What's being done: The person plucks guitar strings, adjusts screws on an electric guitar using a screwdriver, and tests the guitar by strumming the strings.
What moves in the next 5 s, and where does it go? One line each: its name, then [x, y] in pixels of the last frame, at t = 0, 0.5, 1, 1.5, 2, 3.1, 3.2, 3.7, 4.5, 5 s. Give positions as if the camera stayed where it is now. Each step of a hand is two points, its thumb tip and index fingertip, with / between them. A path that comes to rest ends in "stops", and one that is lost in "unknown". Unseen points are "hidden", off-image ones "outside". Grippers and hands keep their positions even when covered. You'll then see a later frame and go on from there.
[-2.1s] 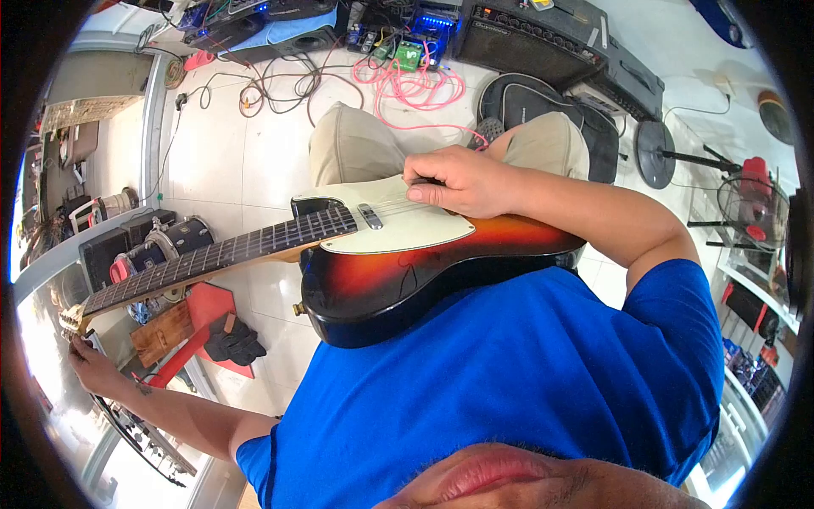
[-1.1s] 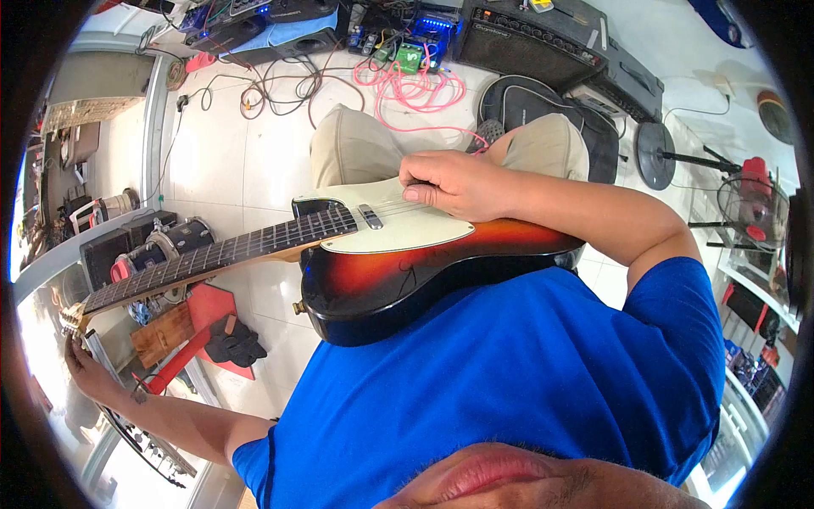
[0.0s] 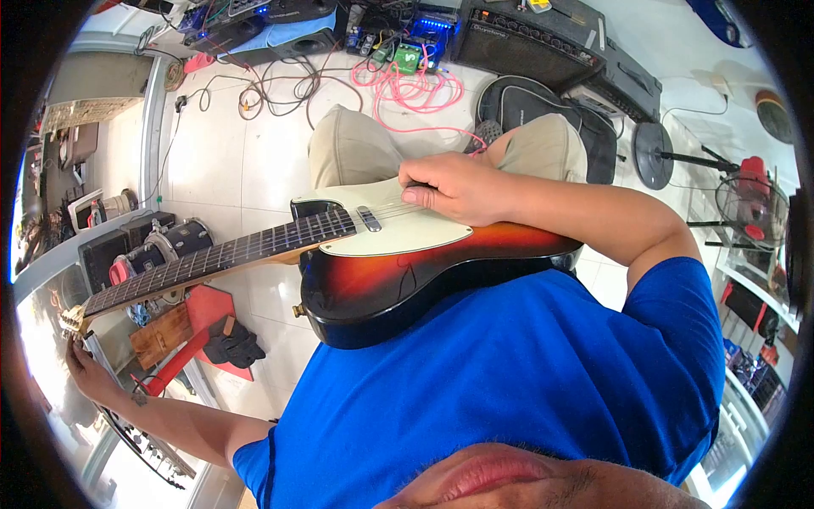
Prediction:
sunburst electric guitar: [387, 244] [387, 242] [387, 241] [386, 242] [386, 243] [388, 241] [387, 241] [388, 241] [353, 259] [373, 245]

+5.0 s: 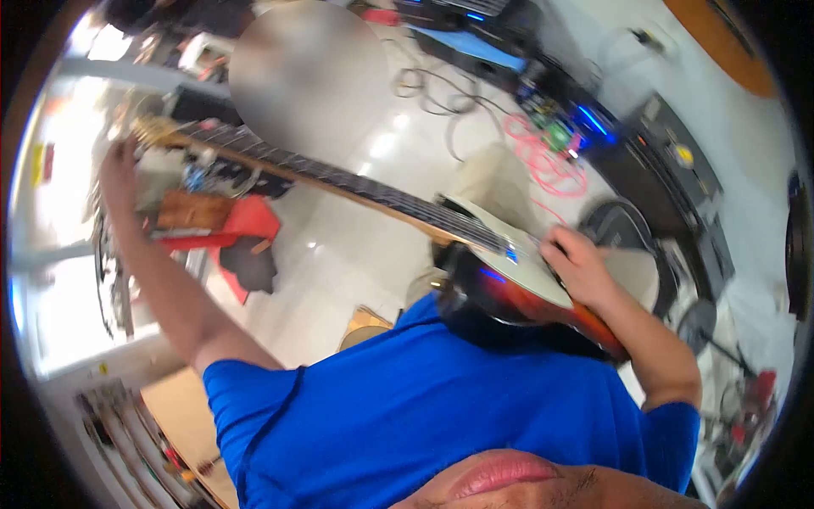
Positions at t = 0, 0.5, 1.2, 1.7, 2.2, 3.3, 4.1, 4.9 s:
sunburst electric guitar: [499, 270] [489, 272] [498, 269] [492, 267] [496, 265] [439, 272] [503, 283] [501, 286]
yellow and black screwdriver: hidden hidden hidden [354, 1] [377, 18] [694, 198] [709, 203] [709, 203]
left hand: [131, 140]/[126, 144] [129, 136]/[128, 136] [120, 145]/[117, 144] [211, 132]/[226, 132] [235, 132]/[238, 145] [238, 135]/[235, 152] [218, 155]/[238, 158] [100, 183]/[104, 190]
right hand: [543, 249]/[547, 248] [538, 249]/[544, 250] [536, 252]/[538, 249] [552, 196]/[547, 191] [380, 5]/[374, 15] [693, 209]/[700, 207] [582, 240]/[579, 233] [553, 258]/[553, 252]

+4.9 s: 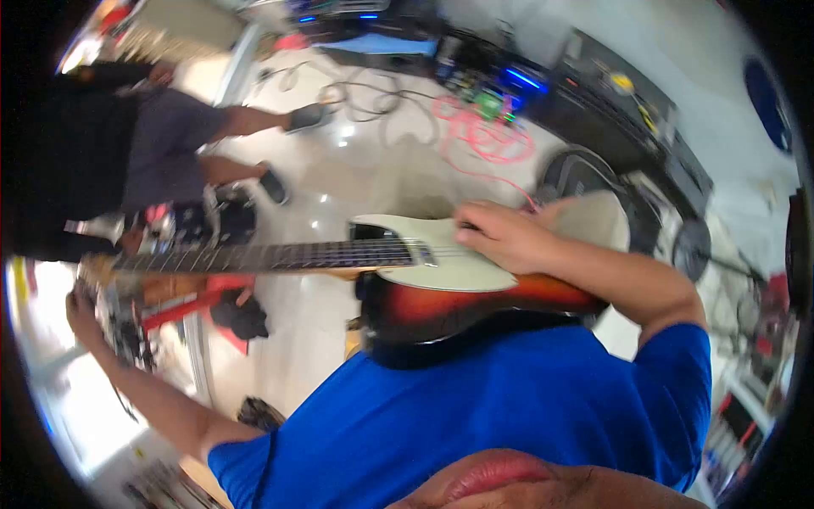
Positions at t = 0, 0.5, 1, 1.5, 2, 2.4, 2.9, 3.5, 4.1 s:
sunburst electric guitar: [430, 276] [427, 279] [422, 278] [421, 280] [427, 279] [414, 301] [416, 294] [431, 281] [427, 281]
left hand: [80, 285]/[85, 289] [80, 271]/[87, 277] [77, 271]/[83, 270] [80, 274]/[80, 267] [78, 277]/[81, 270] [64, 300]/[64, 293] [75, 285]/[75, 286] [78, 281]/[76, 279] [74, 280]/[76, 278]

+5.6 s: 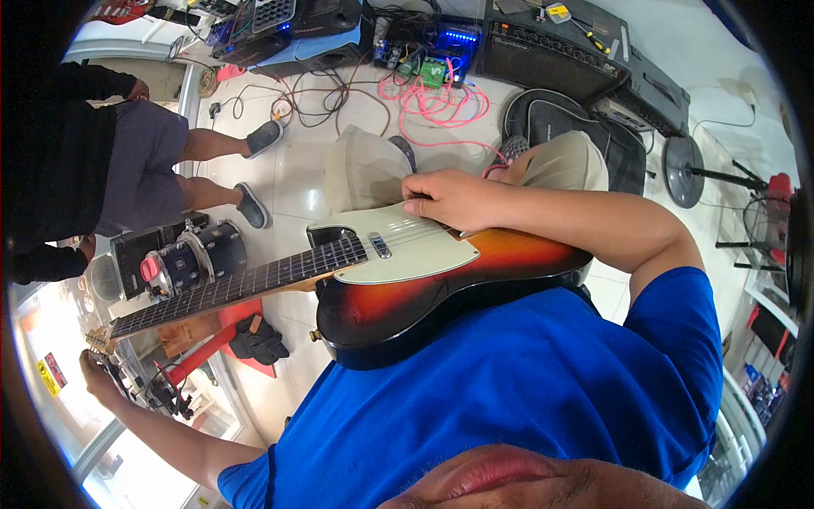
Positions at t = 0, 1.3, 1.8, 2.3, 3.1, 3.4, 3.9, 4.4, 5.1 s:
sunburst electric guitar: [397, 270] [396, 269] [396, 269] [396, 269] [396, 268] [396, 267] [397, 268] [398, 270] [386, 284]
yellow and black screwdriver: [594, 39] [594, 39] [594, 39] [594, 39] [594, 39] [594, 39] [594, 39] [594, 39] [611, 33]
left hand: [88, 355]/[85, 349] [87, 352]/[83, 345] [88, 353]/[85, 345] [89, 354]/[86, 346] [89, 353]/[87, 344] [89, 352]/[86, 342] [87, 352]/[82, 343] [141, 314]/[149, 292] [151, 300]/[157, 312]
right hand: [407, 211]/[416, 207] [405, 211]/[414, 206] [405, 215]/[412, 212] [406, 212]/[412, 205] [404, 215]/[409, 207] [404, 212]/[411, 205] [406, 212]/[412, 207] [445, 122]/[443, 120] [613, 40]/[621, 36]

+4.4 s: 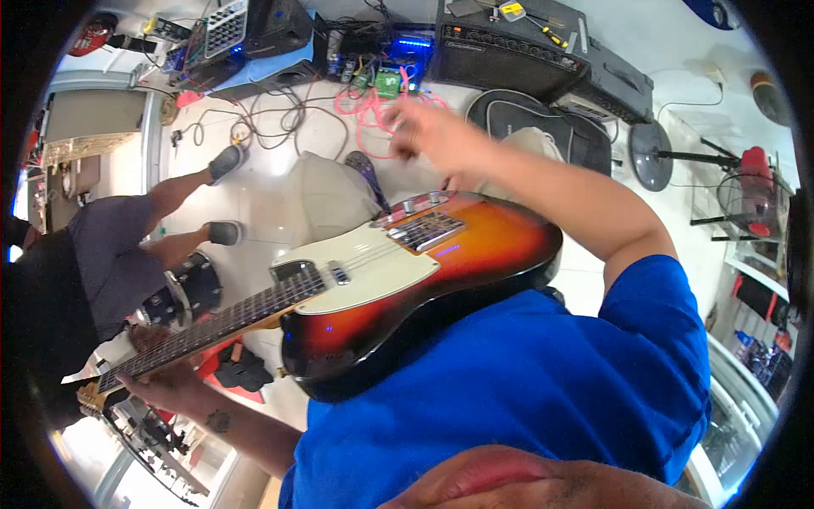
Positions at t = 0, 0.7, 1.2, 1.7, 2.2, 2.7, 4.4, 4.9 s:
sunburst electric guitar: [362, 293] [354, 305] [379, 306] [359, 306] [364, 315] [365, 313] hidden hidden
yellow and black screwdriver: [549, 33] [566, 28] [357, 115] [400, 153] [402, 194] [411, 198] hidden hidden
left hand: [123, 361]/[127, 339] [130, 345]/[137, 357] [144, 320]/[154, 293] [401, 200]/[410, 186] [409, 239]/[413, 230] [413, 235]/[418, 225] unknown
right hand: [393, 140]/[391, 138] [568, 33]/[576, 28] [383, 104]/[372, 75] [365, 129]/[357, 107] [403, 150]/[369, 131] [405, 167]/[392, 156] unknown

